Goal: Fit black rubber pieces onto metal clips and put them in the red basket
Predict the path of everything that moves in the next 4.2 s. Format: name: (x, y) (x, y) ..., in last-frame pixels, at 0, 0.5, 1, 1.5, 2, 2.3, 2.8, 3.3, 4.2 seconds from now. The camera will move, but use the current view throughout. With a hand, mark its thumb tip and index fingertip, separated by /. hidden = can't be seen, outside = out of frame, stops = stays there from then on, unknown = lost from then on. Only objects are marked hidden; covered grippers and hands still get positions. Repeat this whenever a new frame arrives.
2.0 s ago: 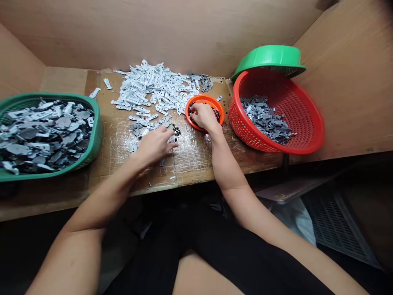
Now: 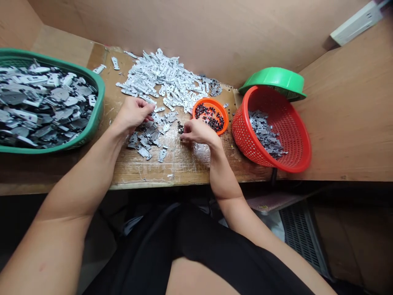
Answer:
grey metal clip plate: hidden (161, 121) (170, 127) (170, 129) (156, 117) (155, 117) (152, 113) (152, 113) (157, 115)
narrow silver metal strip: hidden hidden hidden hidden hidden hidden hidden (167, 101) (160, 113)
left hand: (156, 111)/(150, 112) (164, 118)/(156, 117) (171, 122)/(165, 122) (168, 124)/(165, 123) (154, 112)/(147, 107) (155, 113)/(146, 107) (151, 107)/(141, 101) (151, 110)/(143, 103) (157, 111)/(149, 107)
right hand: (182, 136)/(186, 136) (174, 134)/(180, 132) (162, 116)/(174, 122) (161, 117)/(173, 123) (177, 120)/(176, 124) (175, 120)/(170, 122) (172, 116)/(169, 120) (173, 103)/(169, 106) (150, 115)/(165, 116)

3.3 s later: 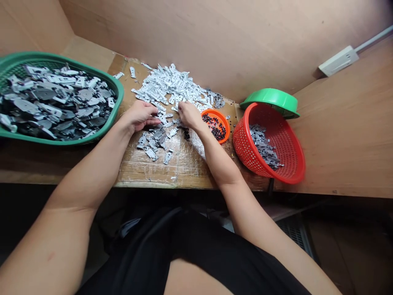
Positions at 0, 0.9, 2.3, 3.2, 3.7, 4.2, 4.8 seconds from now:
grey metal clip plate: (162, 118) (166, 120) (171, 132) (183, 129) (185, 134) (185, 130) hidden
narrow silver metal strip: (175, 109) (170, 119) (174, 131) hidden hidden hidden hidden
left hand: (162, 115)/(155, 109) (167, 117)/(161, 112) (185, 129)/(171, 134) (179, 134)/(174, 138) (183, 141)/(177, 144) (186, 139)/(179, 144) (174, 127)/(168, 122)
right hand: (180, 111)/(177, 114) (161, 119)/(174, 122) (176, 129)/(175, 133) (180, 126)/(186, 134) (181, 135)/(189, 143) (192, 125)/(188, 137) (204, 124)/(205, 127)

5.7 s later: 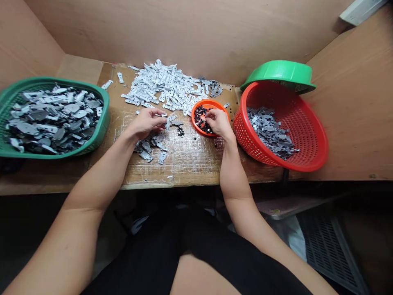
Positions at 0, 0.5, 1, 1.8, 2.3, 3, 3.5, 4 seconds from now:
grey metal clip plate: (167, 122) (171, 125) (169, 124) (167, 121) (172, 125) (174, 127) (175, 130) (174, 131)
left hand: (169, 125)/(165, 119) (172, 123)/(165, 119) (170, 122)/(163, 118) (168, 119)/(160, 116) (175, 122)/(167, 122) (175, 123)/(167, 123) (177, 126)/(168, 124) (176, 128)/(166, 125)
right hand: (206, 120)/(205, 121) (166, 131)/(176, 129) (183, 122)/(188, 124) (181, 132)/(183, 134) (172, 124)/(176, 123) (166, 123)/(183, 119) (174, 125)/(180, 120) (172, 125)/(180, 121)

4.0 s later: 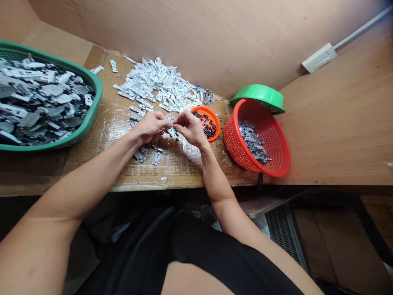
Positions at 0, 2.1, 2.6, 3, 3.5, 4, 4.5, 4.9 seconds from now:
grey metal clip plate: (173, 132) (156, 115) (157, 116) (156, 115) (157, 116) (159, 117) (160, 117) (162, 119)
narrow silver metal strip: hidden hidden hidden (183, 122) (171, 110) (162, 119) stops
left hand: (174, 130)/(165, 126) (158, 113)/(149, 108) (158, 113)/(150, 109) (157, 111)/(148, 107) (159, 112)/(151, 109) (161, 115)/(153, 111) (165, 113)/(152, 111) (166, 115)/(154, 113)

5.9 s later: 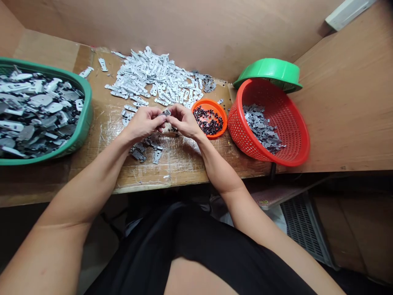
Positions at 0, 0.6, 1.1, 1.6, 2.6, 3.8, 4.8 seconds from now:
left hand: (171, 122)/(164, 124) (172, 119)/(165, 125) (177, 119)/(165, 130) (85, 85)/(79, 71) (165, 119)/(163, 114) (157, 114)/(151, 113) (159, 111)/(152, 111)
right hand: (155, 117)/(169, 116) (154, 107)/(169, 116) (151, 110)/(168, 125) (193, 118)/(193, 119) (159, 117)/(161, 119) (167, 123)/(171, 123) (154, 117)/(167, 120)

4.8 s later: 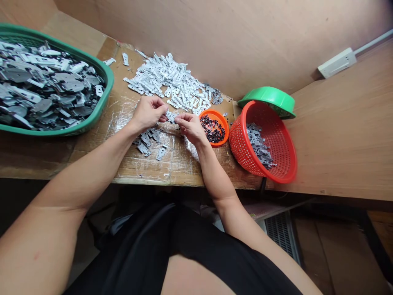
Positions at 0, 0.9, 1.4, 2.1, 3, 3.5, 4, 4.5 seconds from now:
grey metal clip plate: (171, 117) (169, 117) (173, 124) (167, 116) (163, 111) (162, 112) (164, 113) (165, 114)
narrow silver metal strip: hidden hidden hidden (172, 103) (176, 108) (166, 111) (166, 114) (166, 116)
left hand: (171, 110)/(165, 109) (171, 112)/(163, 110) (174, 118)/(166, 117) (166, 112)/(161, 110) (162, 106)/(155, 103) (163, 107)/(156, 104) (166, 111)/(156, 105) (167, 113)/(157, 107)
right hand: (168, 115)/(176, 121) (183, 123)/(187, 124) (160, 109)/(174, 118) (175, 106)/(175, 109) (176, 108)/(184, 117) (161, 103)/(170, 118) (159, 104)/(172, 121) unknown

